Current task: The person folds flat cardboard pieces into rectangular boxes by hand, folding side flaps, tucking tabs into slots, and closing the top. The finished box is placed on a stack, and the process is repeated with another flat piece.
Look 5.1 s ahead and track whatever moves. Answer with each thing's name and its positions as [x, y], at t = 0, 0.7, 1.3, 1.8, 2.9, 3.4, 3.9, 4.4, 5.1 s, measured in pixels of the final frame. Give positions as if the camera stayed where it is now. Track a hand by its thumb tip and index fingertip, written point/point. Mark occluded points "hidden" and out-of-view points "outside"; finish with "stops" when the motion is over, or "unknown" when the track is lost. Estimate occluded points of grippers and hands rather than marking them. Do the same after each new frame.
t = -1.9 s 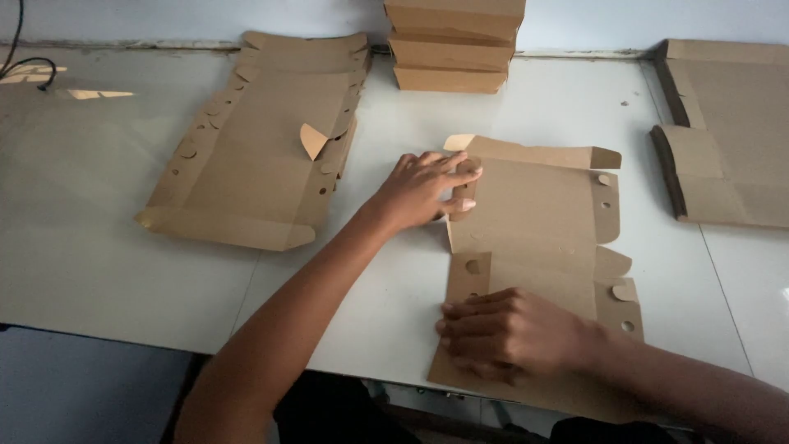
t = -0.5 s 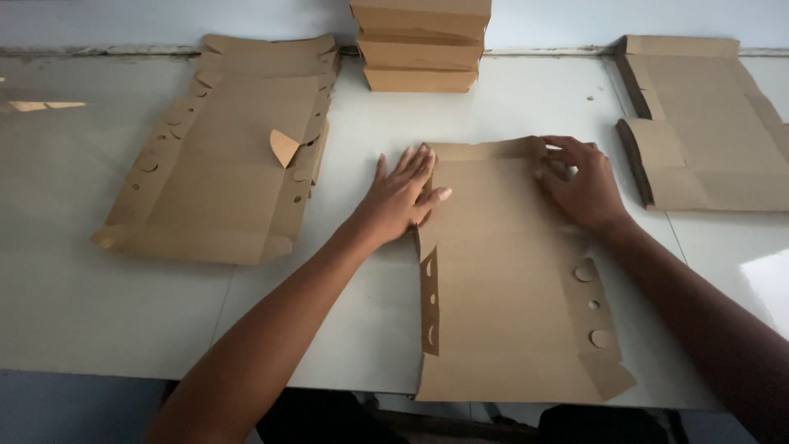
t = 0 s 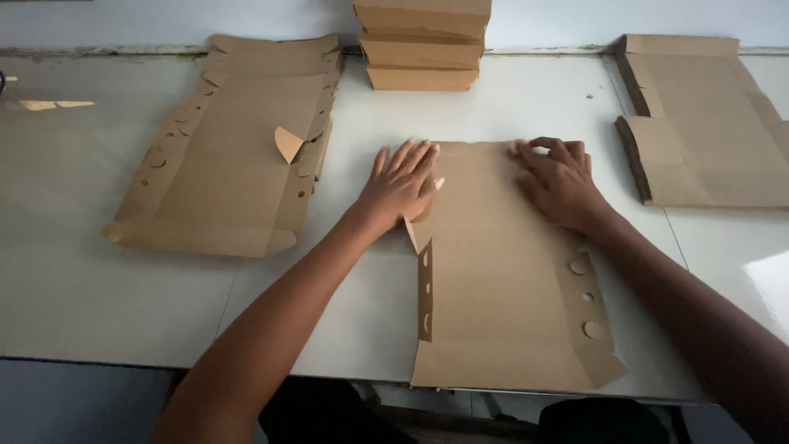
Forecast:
brown cardboard box blank with holed side flaps: [503, 257] [496, 258] [502, 266] [498, 267] [487, 248] [488, 248] [486, 253] [483, 248] [478, 241]
left hand: [438, 184]/[437, 150] [515, 191]/[517, 161] [511, 186]/[510, 154] [504, 176]/[513, 155] [493, 168]/[490, 145] [518, 199]/[512, 183] [508, 207]/[501, 191] [508, 203]/[498, 185] [503, 190]/[493, 179]
right hand: [522, 179]/[520, 148] [519, 182]/[521, 149] [543, 150]/[546, 121] [515, 187]/[516, 155] [542, 193]/[535, 178] [530, 217]/[550, 208] [530, 216]/[566, 214] [541, 224]/[562, 224] [542, 224]/[537, 215]

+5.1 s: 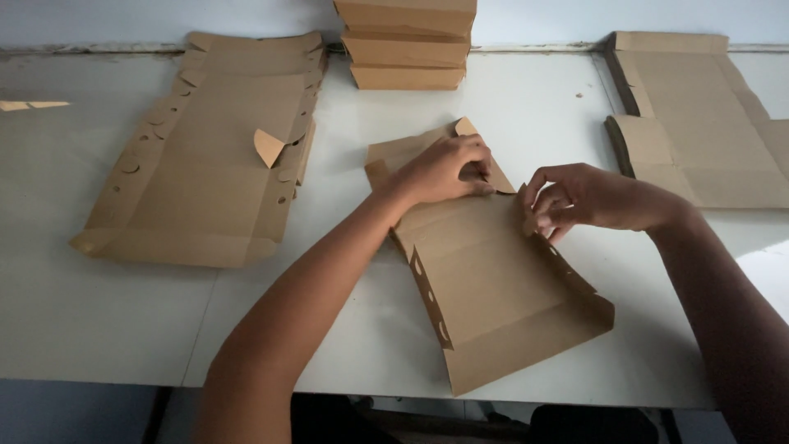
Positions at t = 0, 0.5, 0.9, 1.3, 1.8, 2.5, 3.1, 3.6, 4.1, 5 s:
brown cardboard box blank with holed side flaps: [471, 243] [463, 244] [461, 244] [455, 242] [453, 242] [427, 227] [425, 226] [435, 220] [434, 233] [444, 188]
left hand: [495, 191]/[485, 179] [530, 224]/[517, 177] [523, 251]/[530, 167] [512, 244]/[510, 196] [504, 236]/[502, 196] [470, 219]/[464, 189] [470, 217]/[462, 188] [431, 221]/[422, 174] [427, 353]/[425, 339] [410, 238]/[405, 239]
right hand: [535, 225]/[529, 216] [513, 251]/[514, 220] [532, 251]/[550, 244] [529, 233]/[561, 234] [550, 295]/[553, 255] [522, 293]/[564, 269] [540, 310]/[589, 298] [550, 302]/[588, 285] [546, 301]/[520, 230] [488, 207]/[508, 193]

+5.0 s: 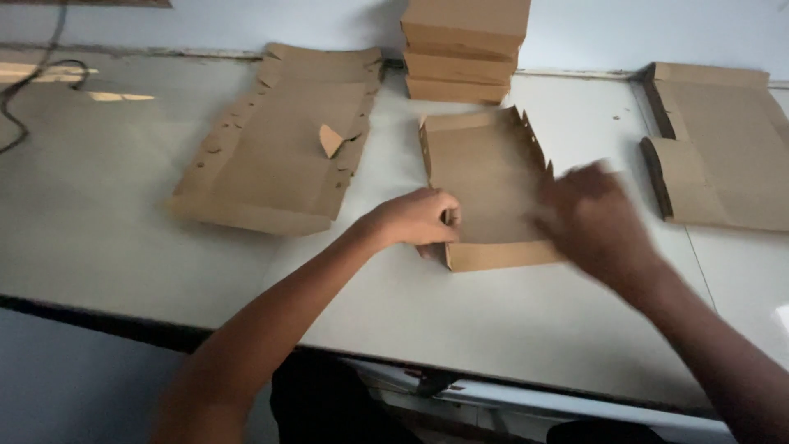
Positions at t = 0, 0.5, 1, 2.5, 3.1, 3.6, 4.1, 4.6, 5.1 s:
brown cardboard box blank with holed side flaps: [491, 195] [523, 186] [540, 166] [489, 172] [475, 166] stops
left hand: [455, 237]/[450, 238] [475, 220]/[485, 218] [493, 201]/[487, 157] [402, 152]/[402, 149] [482, 260]/[506, 236] [473, 264]/[477, 238] [475, 259]/[474, 247] [475, 235]/[462, 248] [484, 255]/[491, 241]
right hand: [531, 216]/[551, 205] [499, 254]/[479, 241] [524, 229]/[518, 203] [558, 188]/[582, 185] [513, 230]/[520, 189] [498, 245]/[530, 199] [503, 264]/[527, 210] [499, 262]/[524, 218] [494, 258]/[522, 211]

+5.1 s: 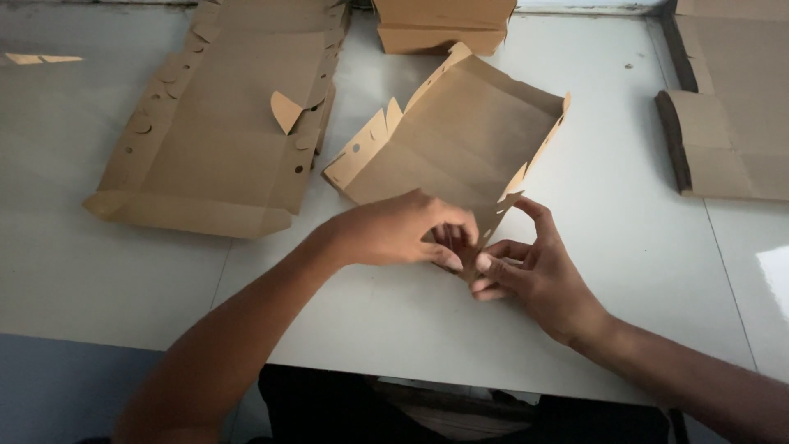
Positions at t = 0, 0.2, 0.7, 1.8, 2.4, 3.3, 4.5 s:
brown cardboard box blank with holed side flaps: [448, 154] [455, 158] [471, 162] [499, 169] [503, 139] [469, 136] [538, 153]
left hand: [467, 269]/[477, 247] [483, 277]/[495, 251] [430, 165]/[435, 147] [406, 164]/[401, 167] [423, 163]/[425, 168] [402, 140]/[380, 96] [434, 180]/[432, 188]
right hand: [481, 265]/[513, 202] [483, 269]/[526, 195] [512, 236]/[522, 243] [433, 115]/[439, 128] [426, 139]/[434, 140] [432, 175]/[426, 158] [443, 181]/[451, 191]

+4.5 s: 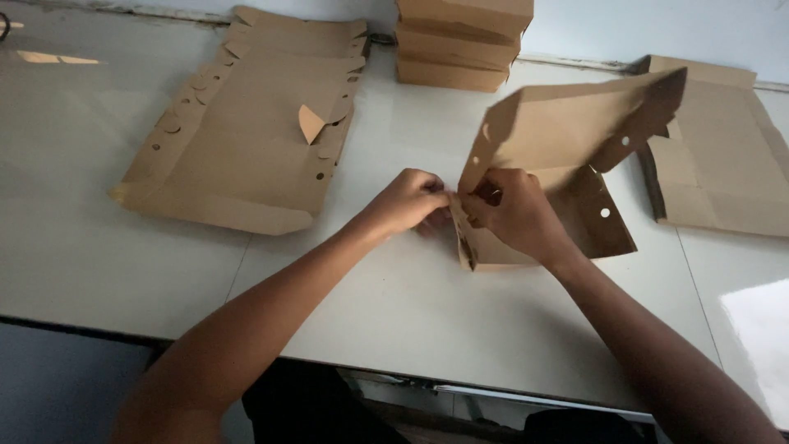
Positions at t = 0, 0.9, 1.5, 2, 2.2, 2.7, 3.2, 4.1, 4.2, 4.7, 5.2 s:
brown cardboard box blank with holed side flaps: [549, 179] [551, 189] [549, 179] [483, 189] [482, 174] [483, 168] [475, 163] [483, 198] [480, 198] [471, 199] [462, 164]
left hand: [456, 197]/[451, 205] [454, 194]/[443, 203] [465, 191]/[452, 199] [408, 167]/[400, 172] [400, 154]/[390, 149] [495, 208]/[496, 198] [572, 161]/[549, 175] [555, 176]/[557, 160] [542, 173]/[546, 162] [544, 178]/[538, 168] [548, 188]/[549, 176]
right hand: [464, 198]/[471, 207] [461, 195]/[458, 184] [467, 198]/[465, 192] [502, 195]/[502, 189] [540, 206]/[565, 225] [535, 212]/[550, 207] [552, 188]/[551, 194] [576, 172]/[564, 191] [571, 173]/[561, 190] [568, 177]/[561, 192] [554, 181]/[549, 197]

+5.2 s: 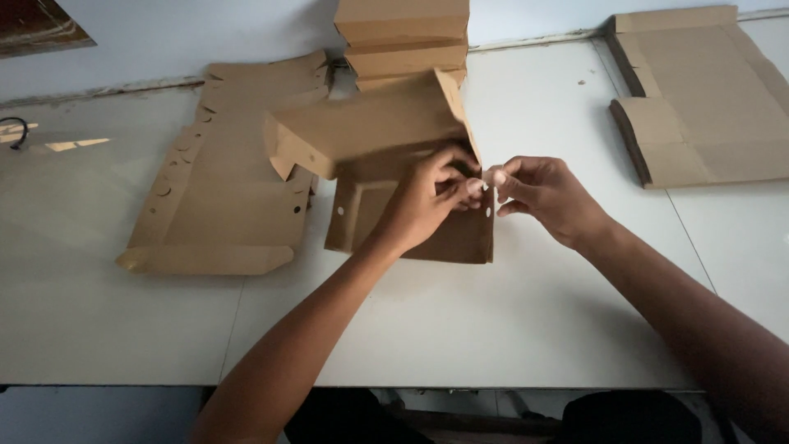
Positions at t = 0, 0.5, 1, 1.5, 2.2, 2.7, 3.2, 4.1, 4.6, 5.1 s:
brown cardboard box blank with holed side flaps: [397, 173] [403, 181] [422, 167] [478, 153] [545, 183] [542, 175] [543, 187] [526, 184] [458, 186] [467, 169]
left hand: [479, 180]/[482, 167] [477, 194]/[479, 185] [479, 200]/[496, 170] [388, 120]/[373, 96] [471, 167]/[473, 161] [484, 181]/[482, 170] [481, 183]/[474, 173] [491, 202]/[454, 177] [391, 133]/[393, 102] [437, 151]/[427, 112]
right hand: [485, 172]/[487, 187] [486, 191]/[487, 199] [479, 190]/[495, 157] [547, 124]/[541, 130] [543, 147]/[522, 154] [506, 162]/[500, 151] [507, 174]/[508, 176] [488, 193]/[494, 199] [547, 144]/[587, 113] [537, 147]/[574, 111]

